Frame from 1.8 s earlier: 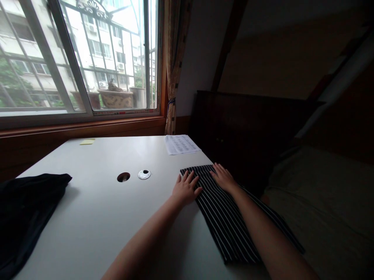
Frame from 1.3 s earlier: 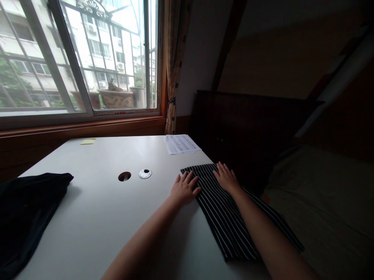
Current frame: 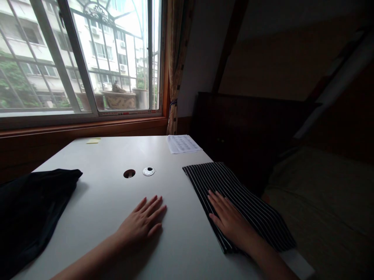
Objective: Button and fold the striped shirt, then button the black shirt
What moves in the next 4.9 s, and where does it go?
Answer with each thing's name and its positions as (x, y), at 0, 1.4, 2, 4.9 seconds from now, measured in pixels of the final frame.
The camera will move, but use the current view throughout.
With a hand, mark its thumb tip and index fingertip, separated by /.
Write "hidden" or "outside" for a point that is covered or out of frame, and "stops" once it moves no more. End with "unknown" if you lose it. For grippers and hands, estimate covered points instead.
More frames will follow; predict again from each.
black polo shirt: (35, 205) hidden outside (129, 215)
right hand: (210, 214)/(208, 196) (154, 243)/(149, 217) (156, 241)/(150, 217) (123, 212)/(121, 214)

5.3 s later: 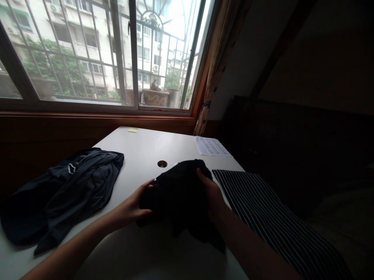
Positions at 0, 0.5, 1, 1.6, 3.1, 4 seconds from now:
black polo shirt: (180, 196) (186, 186) (171, 186) (179, 194) (178, 188) (173, 183)
left hand: (153, 210)/(153, 181) (127, 172)/(125, 164) (112, 168)/(112, 166) (136, 185)/(137, 170) (119, 168)/(118, 162) (154, 210)/(164, 192)
right hand: (196, 168)/(186, 174) (226, 165)/(215, 164) (200, 170)/(197, 171) (206, 169)/(203, 163) (212, 178)/(215, 167) (196, 203)/(184, 187)

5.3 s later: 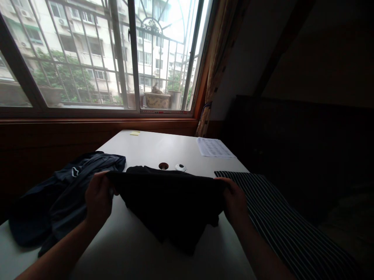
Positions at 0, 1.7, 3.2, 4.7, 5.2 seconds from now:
black polo shirt: (169, 204) (166, 228) (165, 216) hidden (175, 225)
right hand: (218, 183)/(215, 181) (208, 186)/(206, 188) (205, 193)/(203, 183) unknown

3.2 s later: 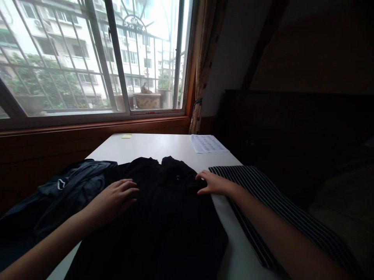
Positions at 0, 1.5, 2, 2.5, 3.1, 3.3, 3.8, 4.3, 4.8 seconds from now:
black polo shirt: (161, 218) hidden (171, 227) (172, 241) (166, 240) (165, 232) (167, 228) (167, 224) (165, 221)

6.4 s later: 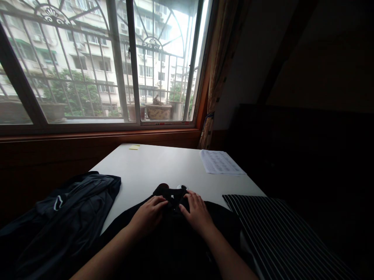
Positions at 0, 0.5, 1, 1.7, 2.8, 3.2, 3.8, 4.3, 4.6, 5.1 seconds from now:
black polo shirt: (169, 243) (169, 243) (170, 245) (171, 259) (172, 269) (173, 270) (174, 270) (173, 270) (174, 272) outside
left hand: (158, 212)/(169, 204) (159, 212)/(170, 204) (159, 212)/(172, 207) (177, 246)/(187, 242) (175, 241)/(186, 239) (175, 242)/(186, 238) (175, 241)/(187, 237) (176, 238)/(185, 235) (160, 207)/(163, 202) (89, 267)/(87, 258)
right hand: (183, 205)/(184, 198) (184, 205)/(185, 198) (186, 204)/(184, 198) (207, 204)/(207, 198) (248, 212)/(254, 210) (245, 208)/(239, 200) (262, 222)/(252, 213) (193, 221)/(195, 204) stops

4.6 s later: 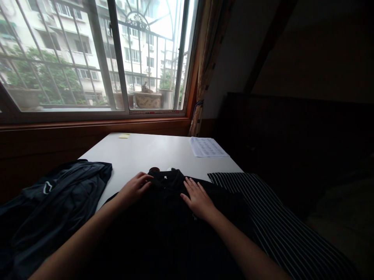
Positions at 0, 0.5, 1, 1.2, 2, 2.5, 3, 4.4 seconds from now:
black polo shirt: (165, 233) (165, 239) (165, 242) (166, 241) (161, 247) (158, 250) (159, 231) (162, 209)
left hand: (151, 184)/(154, 181) (87, 237)/(84, 231) (79, 211)/(79, 206) (77, 212)/(83, 207) (128, 202)/(134, 191) (132, 201)/(138, 198) (152, 193)/(155, 195) (153, 197)/(154, 201)

